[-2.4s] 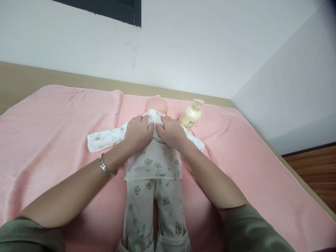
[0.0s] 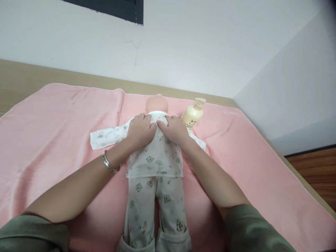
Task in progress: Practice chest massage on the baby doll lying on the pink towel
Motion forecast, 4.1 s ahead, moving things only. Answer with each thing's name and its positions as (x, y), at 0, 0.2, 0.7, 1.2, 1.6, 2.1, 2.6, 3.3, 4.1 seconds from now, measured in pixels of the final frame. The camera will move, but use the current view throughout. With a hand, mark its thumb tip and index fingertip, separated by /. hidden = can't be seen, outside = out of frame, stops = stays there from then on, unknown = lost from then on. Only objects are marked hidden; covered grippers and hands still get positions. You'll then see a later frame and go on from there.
left hand: (151, 123)/(151, 123) (151, 123)/(151, 123) (151, 123)/(151, 124) (151, 123)/(150, 118) (151, 123)/(152, 122) (153, 124)/(154, 124) (154, 125)/(156, 128) (152, 124)/(154, 125) (149, 122)/(152, 119)
right hand: (158, 120)/(163, 121) (158, 120)/(163, 119) (158, 120)/(163, 120) (158, 120)/(163, 118) (158, 123)/(161, 119) (159, 121)/(162, 120) (160, 121)/(162, 118) (158, 124)/(161, 117) (158, 127)/(154, 115)

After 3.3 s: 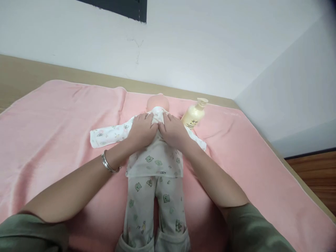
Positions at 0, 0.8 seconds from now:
right hand: (159, 123)/(162, 116) (160, 126)/(155, 114)

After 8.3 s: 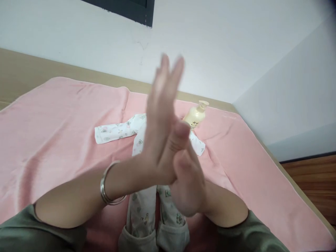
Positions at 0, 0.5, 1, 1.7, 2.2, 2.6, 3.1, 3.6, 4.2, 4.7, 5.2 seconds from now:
left hand: (176, 105)/(176, 64) (180, 111)/(195, 95) unknown

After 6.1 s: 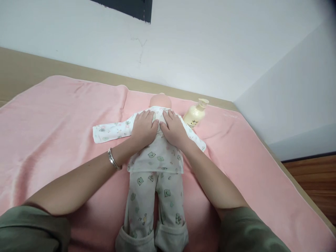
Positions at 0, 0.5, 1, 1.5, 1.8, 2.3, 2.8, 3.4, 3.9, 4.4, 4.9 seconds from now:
left hand: (155, 120)/(156, 118) (155, 121)/(158, 121) (157, 124)/(160, 125) (158, 118)/(155, 123) (160, 125)/(164, 123) (157, 121)/(155, 126) (155, 118)/(153, 123) (155, 119)/(155, 123) (159, 120)/(157, 126) (161, 124)/(159, 128) (158, 119)/(157, 123)
right hand: (162, 122)/(163, 112) (162, 122)/(163, 112) (163, 124)/(159, 116) (162, 127)/(155, 117) (164, 119)/(160, 119) (162, 120)/(161, 114) (161, 125)/(158, 117) (163, 124)/(160, 126) (163, 121)/(162, 122) (165, 117)/(163, 113) (162, 120)/(160, 122)

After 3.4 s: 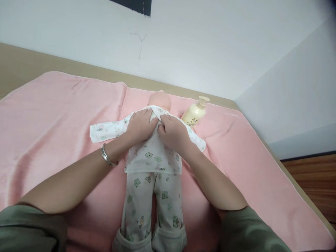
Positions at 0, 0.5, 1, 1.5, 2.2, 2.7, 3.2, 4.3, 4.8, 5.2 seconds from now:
left hand: (154, 118)/(154, 122) (158, 119)/(156, 125) (160, 124)/(158, 127) (157, 118)/(156, 122) (154, 117)/(155, 117) (154, 117)/(154, 112) (155, 117)/(154, 111) (156, 121)/(157, 125) (153, 116)/(153, 120) (155, 120)/(157, 127)
right hand: (162, 124)/(159, 125) (162, 120)/(161, 121) (164, 116)/(162, 111) (161, 119)/(159, 121) (162, 120)/(158, 120) (161, 119)/(164, 110) (161, 118)/(164, 112) (162, 118)/(164, 114) (160, 124)/(159, 123) (160, 121)/(161, 121)

